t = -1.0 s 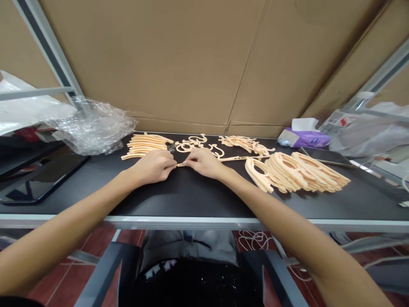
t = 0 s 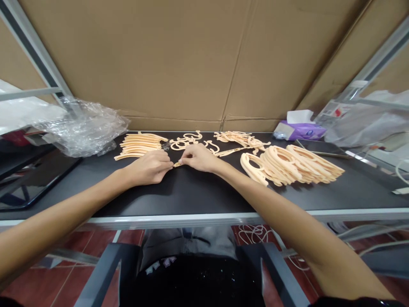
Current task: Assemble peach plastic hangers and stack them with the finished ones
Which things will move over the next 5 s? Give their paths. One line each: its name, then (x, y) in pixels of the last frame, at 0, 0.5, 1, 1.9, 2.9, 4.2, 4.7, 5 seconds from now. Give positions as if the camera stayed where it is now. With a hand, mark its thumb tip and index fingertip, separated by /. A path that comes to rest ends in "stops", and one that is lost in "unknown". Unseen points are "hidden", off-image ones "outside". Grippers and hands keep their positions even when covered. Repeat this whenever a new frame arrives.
peach plastic folding hanger: (216, 155) (215, 156) (215, 156) (215, 157) (214, 156) (192, 145) (195, 132) (186, 122)
peach plastic hanger arm tip: (173, 165) (172, 164) (173, 164) hidden hidden (116, 157) hidden hidden
left hand: (171, 166)/(166, 174) (169, 164)/(165, 172) (173, 164)/(170, 170) (172, 164)/(165, 171) (163, 165)/(162, 171) (160, 153)/(159, 159) (153, 146)/(153, 151) (145, 143)/(146, 145)
right hand: (181, 161)/(180, 165) (180, 161)/(180, 165) (179, 160)/(178, 165) (179, 161)/(177, 164) (177, 161)/(176, 165) (193, 139)/(195, 148) (217, 135)/(214, 138) (211, 136)/(215, 144)

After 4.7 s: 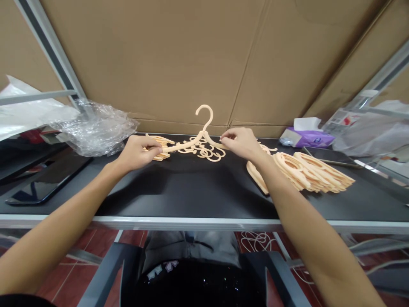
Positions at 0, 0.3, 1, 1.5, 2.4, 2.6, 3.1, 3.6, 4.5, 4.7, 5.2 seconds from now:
peach plastic folding hanger: (203, 136) (194, 126) (193, 155) (195, 157) (195, 157) (195, 157) (195, 157) (196, 157) (174, 170) (178, 171) (177, 170)
peach plastic hanger arm tip: hidden hidden hidden (131, 172) (131, 172) (131, 172) (131, 172) (135, 172) (89, 197) (90, 201) (99, 190)
left hand: (162, 148)/(162, 153) (155, 145)/(155, 146) (157, 165)/(158, 165) (166, 185)/(172, 178) (177, 204)/(181, 182) (177, 204)/(181, 182) (181, 187)/(183, 175) (185, 164)/(184, 168) (161, 179)/(163, 182) (167, 180)/(168, 184) (163, 180)/(168, 181)
right hand: (224, 139)/(221, 143) (219, 140)/(222, 148) (217, 167)/(222, 168) (217, 173)/(216, 169) (209, 198)/(211, 177) (209, 198)/(209, 178) (210, 197)/(208, 178) (210, 197)/(210, 178) (213, 194)/(210, 179) (216, 192)/(217, 188) (217, 187)/(222, 178)

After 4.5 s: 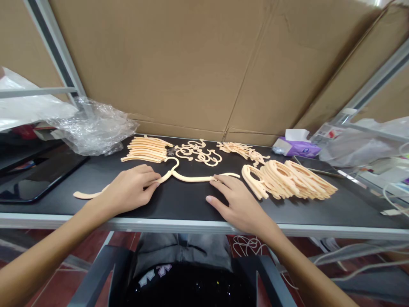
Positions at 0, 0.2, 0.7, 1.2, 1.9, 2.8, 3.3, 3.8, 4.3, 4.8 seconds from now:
peach plastic folding hanger: (173, 172) (176, 173) (176, 173) (181, 178) (182, 178) (181, 182) (182, 182) (182, 181) (182, 181) (181, 178)
peach plastic hanger arm tip: (88, 196) (89, 201) (98, 189) (120, 173) (124, 161) (150, 169) (163, 177) (164, 177) (164, 176) (162, 172)
left hand: (159, 181)/(161, 184) (165, 182)/(166, 186) (161, 182)/(165, 183) (164, 183)/(168, 183) (145, 183)/(139, 175) (144, 189)/(145, 183) (148, 186)/(154, 187) (156, 186)/(158, 179) (156, 187)/(157, 178) (156, 185)/(159, 171)
right hand: (209, 197)/(207, 183) (213, 195)/(213, 191) (213, 191)/(218, 182) (220, 189)/(213, 183) stops

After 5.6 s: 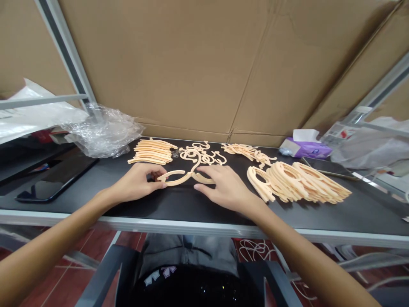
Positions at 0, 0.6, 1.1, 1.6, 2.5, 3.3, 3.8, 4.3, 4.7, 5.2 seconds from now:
peach plastic folding hanger: (190, 174) (189, 174) (198, 171) (191, 175) (200, 175) (205, 173) (205, 179) (205, 179) (207, 180) (204, 174)
peach plastic hanger arm tip: (173, 172) (173, 168) (131, 172) (149, 183) hidden hidden hidden (159, 183) (153, 182) (159, 186)
left hand: (167, 183)/(166, 183) (170, 172)/(167, 177) (147, 174)/(139, 163) (158, 185)/(159, 184) (159, 189)/(161, 193) (158, 189)/(161, 194) (157, 189)/(160, 190) (154, 186)/(153, 190) (154, 183)/(154, 185) (162, 186)/(162, 188)
right hand: (197, 185)/(196, 172) (192, 175)/(191, 176) (202, 170)/(200, 173) (175, 181)/(173, 178) (160, 190)/(164, 190) (160, 193)/(169, 190) (160, 191)/(167, 193) (162, 195)/(172, 195) (163, 195)/(173, 194) (170, 189)/(170, 193)

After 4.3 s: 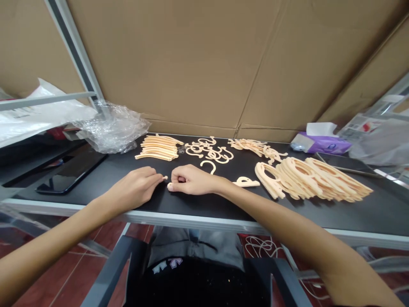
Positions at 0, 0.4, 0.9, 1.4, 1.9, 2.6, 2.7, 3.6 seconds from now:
peach plastic hanger arm tip: (165, 177) (159, 176) (165, 180) (166, 182) hidden hidden hidden (158, 185)
left hand: (160, 180)/(160, 184) (160, 178)/(160, 180) (168, 180)/(168, 183) (165, 181)/(166, 187) (162, 183)/(160, 190) (156, 186)/(156, 193) (154, 186)/(155, 193) (166, 183)/(154, 191)
right hand: (169, 189)/(178, 189) (170, 189)/(179, 188) (176, 183)/(176, 187) (173, 185)/(176, 188) stops

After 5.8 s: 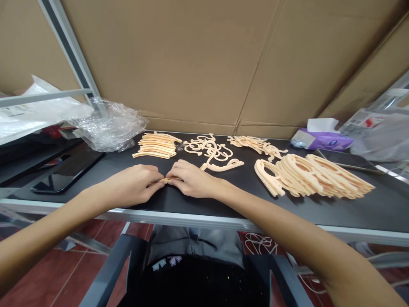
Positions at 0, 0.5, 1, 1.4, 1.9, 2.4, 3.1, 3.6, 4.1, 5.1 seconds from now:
peach plastic folding hanger: (206, 165) (208, 167) (210, 172) (207, 174) (202, 179) (189, 169) (195, 171) (193, 188) (196, 192) (205, 176)
peach plastic hanger arm tip: hidden (154, 180) (153, 178) (152, 176) (152, 173) (158, 177) (174, 179) (186, 180) hidden hidden
left hand: (163, 182)/(158, 189) (163, 183)/(163, 185) (159, 180)/(162, 179) (157, 182)/(161, 182) (164, 187)/(156, 183) (159, 180)/(168, 170) (176, 178)/(177, 177) (181, 182)/(183, 182) (187, 183)/(186, 189) (198, 181)/(203, 176)
right hand: (168, 181)/(166, 183) (168, 180)/(168, 184) (167, 181)/(168, 180) (167, 181)/(170, 181) (210, 176)/(209, 173) (222, 165)/(223, 170) (218, 182)/(214, 184) (217, 185)/(211, 188) (220, 182)/(208, 183) (217, 180)/(206, 181)

